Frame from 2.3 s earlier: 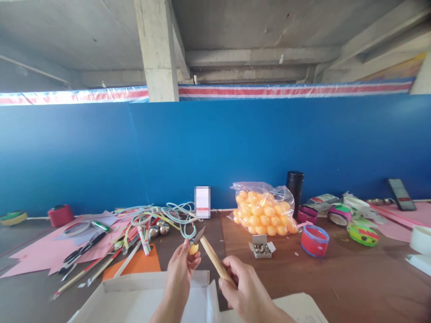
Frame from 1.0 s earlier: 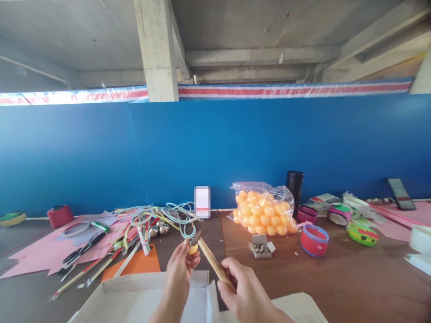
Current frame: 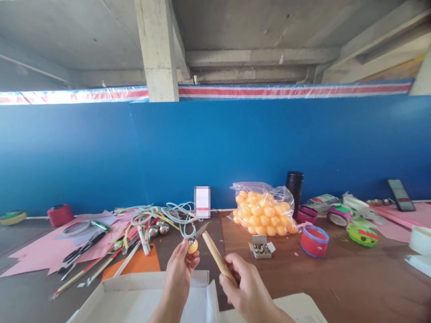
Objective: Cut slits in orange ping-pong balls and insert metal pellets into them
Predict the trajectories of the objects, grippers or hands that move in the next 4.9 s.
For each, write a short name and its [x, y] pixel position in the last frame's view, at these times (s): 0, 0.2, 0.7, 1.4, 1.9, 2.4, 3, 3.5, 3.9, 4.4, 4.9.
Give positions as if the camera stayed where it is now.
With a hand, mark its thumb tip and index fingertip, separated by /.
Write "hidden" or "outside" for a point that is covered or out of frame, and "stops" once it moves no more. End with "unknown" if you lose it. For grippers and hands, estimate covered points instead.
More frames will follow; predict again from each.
small hammer with wooden handle: [216, 256] [218, 255] [214, 259] [215, 257] [216, 257] [214, 260] [213, 261] [212, 261] [212, 261] [222, 255] [225, 265]

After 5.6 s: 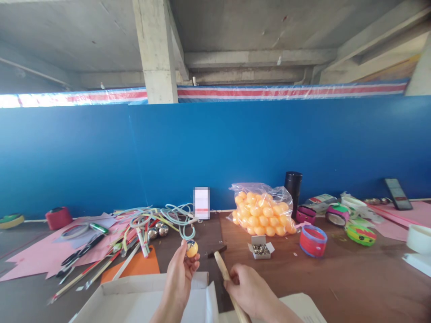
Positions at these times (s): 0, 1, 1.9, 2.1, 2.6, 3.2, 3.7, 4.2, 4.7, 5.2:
orange ping-pong ball with metal studs: [192, 249] [195, 250] [195, 250] [196, 250] [197, 251] [206, 254] [211, 257] [215, 258] [218, 261] [218, 262]
small hammer with wooden handle: [226, 274] [224, 283] stops
small metal tack: hidden hidden hidden hidden [249, 239] [227, 250] [223, 256] [221, 251] [222, 259] [223, 260]
left hand: [188, 243]/[191, 245] [192, 245]/[193, 246] [191, 244]/[193, 246] [191, 244]/[193, 246] [193, 243]/[196, 247] [203, 246]/[208, 247] [207, 248]/[215, 248] [209, 251]/[218, 246] [212, 255]/[223, 248] [213, 254]/[222, 252]
right hand: [230, 280]/[231, 283] [262, 246]/[260, 251] [264, 241]/[261, 243] [264, 242]/[262, 244] [248, 239]/[249, 243] [229, 252]/[227, 253] [228, 254]/[226, 259] [229, 255]/[222, 254] [227, 258]/[227, 265] [227, 257]/[229, 265]

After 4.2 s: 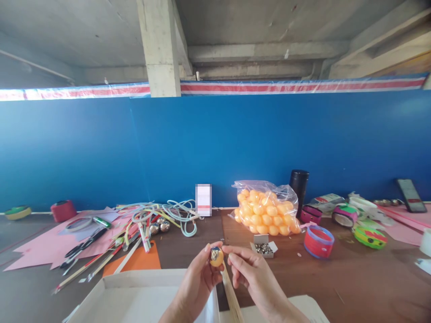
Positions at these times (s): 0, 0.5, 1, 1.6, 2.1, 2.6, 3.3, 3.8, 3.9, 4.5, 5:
small metal tack: [223, 249] [224, 258] [225, 259] [224, 260] [225, 260] [224, 259] [224, 260] [225, 260] [224, 260] [224, 262] hidden
left hand: [210, 249]/[220, 244] [214, 253]/[224, 246] [215, 252]/[224, 250] [216, 253]/[225, 251] [216, 253]/[226, 251] [216, 254]/[226, 251] [215, 254]/[226, 249] [215, 254]/[226, 248] [215, 254]/[226, 248] [217, 255]/[227, 250] [208, 247]/[217, 241]
right hand: [231, 254]/[224, 252] [229, 257]/[229, 264] [229, 256]/[231, 264] [229, 258]/[230, 266] [229, 259]/[230, 267] [228, 259]/[230, 266] [228, 258]/[230, 265] [228, 258]/[230, 265] [228, 259]/[230, 264] [226, 262]/[230, 265] [227, 264]/[233, 270]

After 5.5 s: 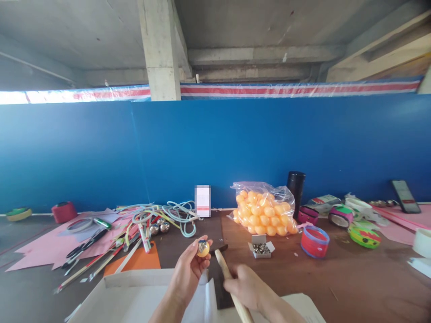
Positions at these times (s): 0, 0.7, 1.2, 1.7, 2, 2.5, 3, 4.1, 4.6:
orange ping-pong ball with metal studs: [203, 249] [195, 243] stops
small hammer with wooden handle: [227, 274] [219, 255] [218, 253] [219, 251] [218, 253] [217, 254] [217, 254] [215, 257] [217, 254]
left hand: [199, 243]/[206, 238] [191, 240]/[192, 234] [192, 239]/[192, 233] [191, 240]/[192, 233] [191, 240]/[192, 234] [191, 239]/[192, 235] [191, 240]/[193, 236] [191, 239]/[191, 233] [190, 239]/[191, 234]
right hand: [230, 286]/[230, 287] [229, 279]/[232, 277] [230, 279]/[231, 275] [231, 279]/[232, 275] [229, 280]/[230, 276] stops

